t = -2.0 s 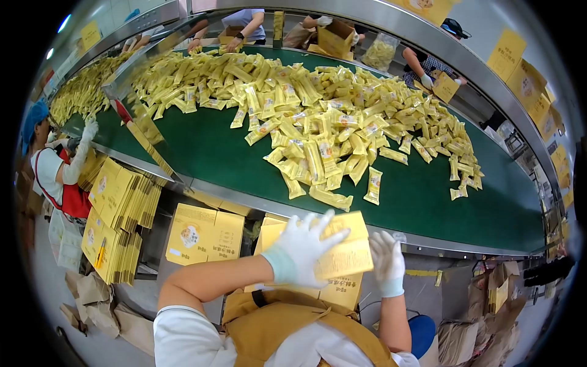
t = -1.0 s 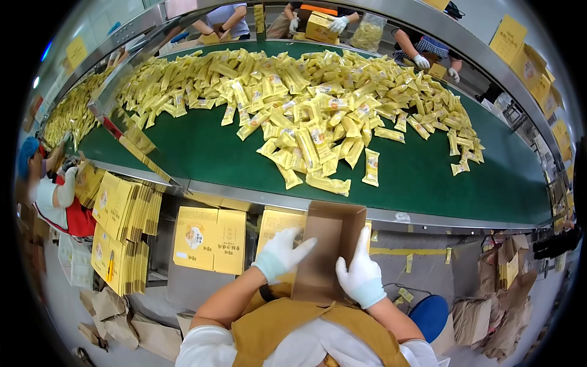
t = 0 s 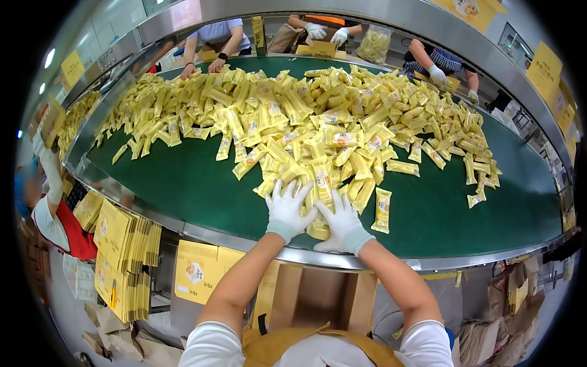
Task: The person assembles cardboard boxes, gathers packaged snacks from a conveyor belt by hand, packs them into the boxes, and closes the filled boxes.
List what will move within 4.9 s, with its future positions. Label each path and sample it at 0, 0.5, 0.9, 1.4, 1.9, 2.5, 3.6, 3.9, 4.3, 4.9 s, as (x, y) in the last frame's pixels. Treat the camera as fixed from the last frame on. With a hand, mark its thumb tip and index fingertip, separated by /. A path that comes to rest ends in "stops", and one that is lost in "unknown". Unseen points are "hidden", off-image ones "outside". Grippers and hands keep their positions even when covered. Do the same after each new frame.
bunch of yellow snack packets: hidden (365, 227) (373, 248) (383, 232) (352, 211) (352, 213) (370, 224) (374, 199) (371, 217) (368, 230)
bunch of yellow snack packets: hidden hidden (306, 234) (312, 235) (284, 241) (325, 220) (290, 230) (271, 204) (290, 201) (278, 225)
left hand: (314, 210)/(310, 184) (298, 231)/(303, 207) (303, 250)/(301, 223) (307, 240)/(315, 229) (278, 240)/(290, 236) (323, 216)/(324, 214) (289, 257)/(287, 218) (284, 217)/(276, 202) (300, 217)/(281, 195) (278, 251)/(268, 216)
right hand: (320, 246)/(318, 203) (365, 238)/(368, 222) (372, 260)/(377, 244) (385, 236)/(394, 224) (351, 223)/(363, 211) (359, 225)/(362, 214) (364, 240)/(382, 222) (362, 208)/(382, 196) (363, 234)/(378, 210) (366, 249)/(378, 222)

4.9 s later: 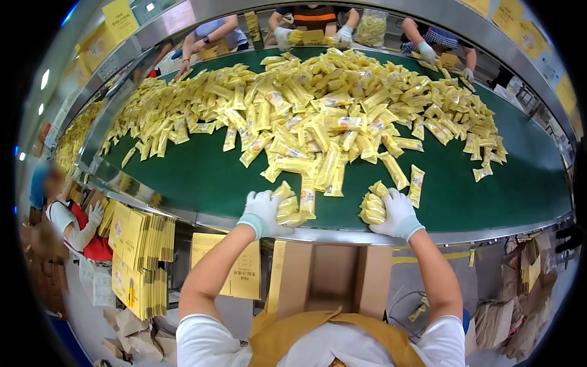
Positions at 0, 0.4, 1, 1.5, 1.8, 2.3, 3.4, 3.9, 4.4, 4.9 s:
bunch of yellow snack packets: (376, 206) (378, 203) (334, 286) (319, 303) (319, 302) (318, 301) (331, 294) stops
bunch of yellow snack packets: (287, 206) (281, 198) (280, 222) (349, 280) (350, 277) (336, 264) stops
bunch of yellow snack packets: hidden hidden hidden hidden hidden hidden hidden (395, 200) (377, 186) (363, 195)
bunch of yellow snack packets: hidden hidden hidden hidden hidden hidden hidden (297, 206) (306, 198) (298, 183)
left hand: (289, 232)/(277, 198) (288, 219)/(264, 179) (288, 250)/(276, 192) (344, 291)/(351, 251) (340, 276)/(350, 250) (341, 275)/(355, 247) (339, 209)/(342, 182) (293, 219)/(293, 194) (300, 202)/(314, 201) (307, 196)/(300, 182)
right hand: (374, 224)/(385, 198) (374, 222)/(385, 186) (349, 307)/(330, 269) (325, 321)/(312, 295) (318, 312)/(316, 294) (320, 301)/(324, 294) (357, 191)/(364, 174) (395, 218)/(404, 194) (372, 193)/(386, 184) (376, 204)/(375, 194)

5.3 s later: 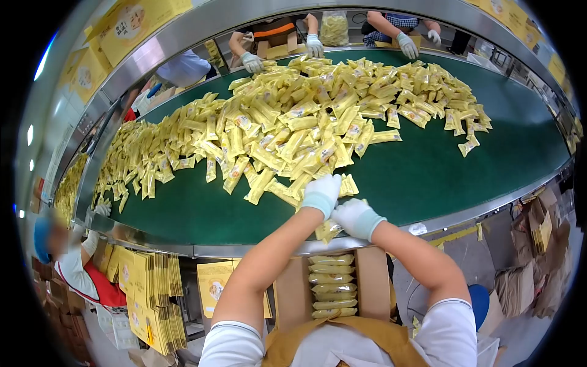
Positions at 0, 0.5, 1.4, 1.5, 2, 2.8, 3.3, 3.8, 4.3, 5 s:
bunch of yellow snack packets: (332, 226) (395, 207) (318, 211) (313, 212) (333, 222) (342, 218) (339, 219) (340, 215) (343, 217) (322, 310)
bunch of yellow snack packets: (338, 186) (276, 204) (280, 207) (284, 205) (289, 219) (319, 217) (321, 218) (315, 210) (304, 213) (297, 265)
left hand: (339, 198)/(334, 184) (272, 211)/(278, 197) (277, 229)/(280, 195) (278, 224)/(286, 191) (288, 239)/(290, 199) (320, 237)/(317, 196) (327, 240)/(318, 197) (313, 229)/(321, 188) (309, 236)/(292, 191) (311, 300)/(303, 250)
right hand: (340, 219)/(339, 218) (395, 211)/(397, 198) (331, 226)/(318, 197) (327, 226)/(314, 199) (343, 244)/(340, 212) (346, 239)/(344, 197) (341, 240)/(344, 194) (345, 237)/(345, 192) (348, 235)/(349, 193) (330, 308)/(316, 292)

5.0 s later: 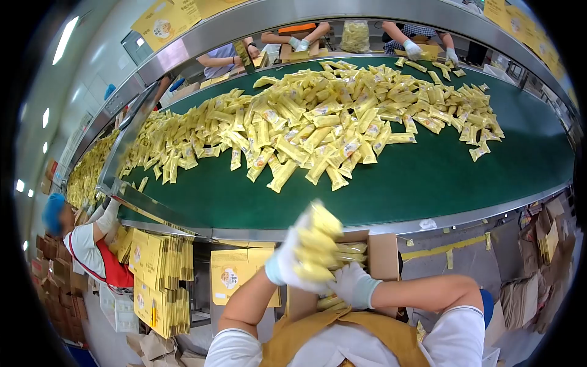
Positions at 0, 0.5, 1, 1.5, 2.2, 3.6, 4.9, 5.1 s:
bunch of yellow snack packets: (334, 295) (336, 302) (335, 299) (346, 291) stops
bunch of yellow snack packets: (317, 242) (359, 262) (350, 258) (352, 256) hidden (344, 256) stops
yellow snack packet: hidden hidden hidden (340, 152) (468, 299) hidden hidden hidden
bunch of yellow snack packets: hidden hidden hidden hidden hidden hidden (392, 185) (367, 199)
bunch of yellow snack packets: hidden hidden hidden hidden hidden hidden (330, 190) (332, 165)
left hand: (330, 271)/(325, 223) (354, 278)/(358, 240) (347, 274)/(358, 240) (366, 274)/(359, 242) (361, 275)/(363, 241) (322, 186)/(314, 169) (330, 204)/(322, 192) (338, 172)/(320, 167)
right hand: (341, 293)/(329, 278) (344, 300)/(338, 289) (345, 297)/(341, 285) (347, 160)/(337, 142) (479, 296)/(474, 300) (343, 170)/(346, 149) (391, 197)/(394, 177) (371, 211)/(374, 197)

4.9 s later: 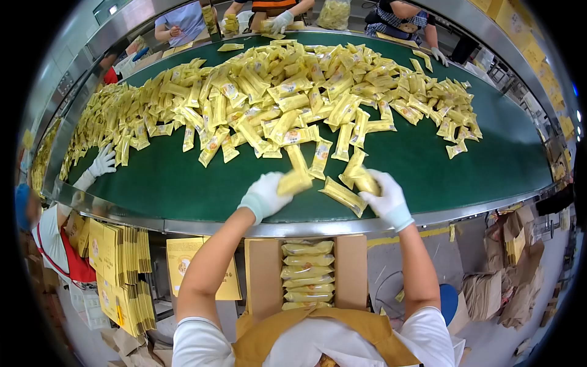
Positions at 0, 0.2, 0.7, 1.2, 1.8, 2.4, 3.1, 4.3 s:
bunch of yellow snack packets: (365, 181) (334, 192) (352, 161) (352, 187) (353, 189) (300, 295) (310, 307) (310, 307)
bunch of yellow snack packets: (293, 182) (296, 151) (303, 158) (267, 184) (272, 195) (254, 232) (314, 267) (307, 268)
left hand: (292, 198)/(284, 182) (302, 160)/(282, 153) (292, 172)/(289, 155) (277, 202)/(264, 169) (275, 213)/(259, 177) (264, 263)/(255, 204) (318, 288)/(322, 253) (241, 271)/(239, 250)
right hand: (363, 194)/(368, 173) (338, 205)/(342, 190) (347, 164)/(364, 157) (351, 203)/(359, 175) (354, 208)/(363, 171) (312, 307)/(305, 295) (361, 297)/(364, 292) (326, 250)/(333, 244)

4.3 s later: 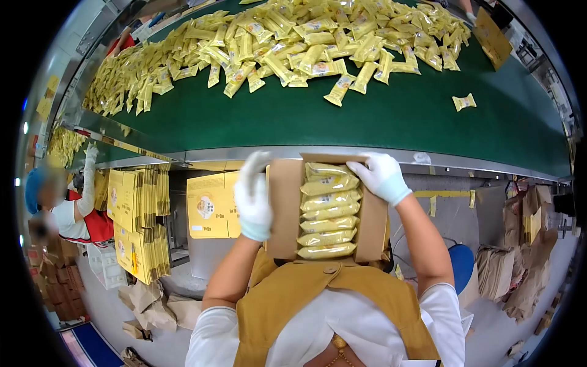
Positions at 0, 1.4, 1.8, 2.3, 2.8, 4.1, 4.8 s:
yellow cardboard box: hidden (326, 196) (326, 196) (326, 196) (326, 196) (358, 211) (358, 215)
loose heap of yellow snack packets: hidden (329, 24) (329, 24) (333, 55) (329, 74) (324, 85) (324, 85)

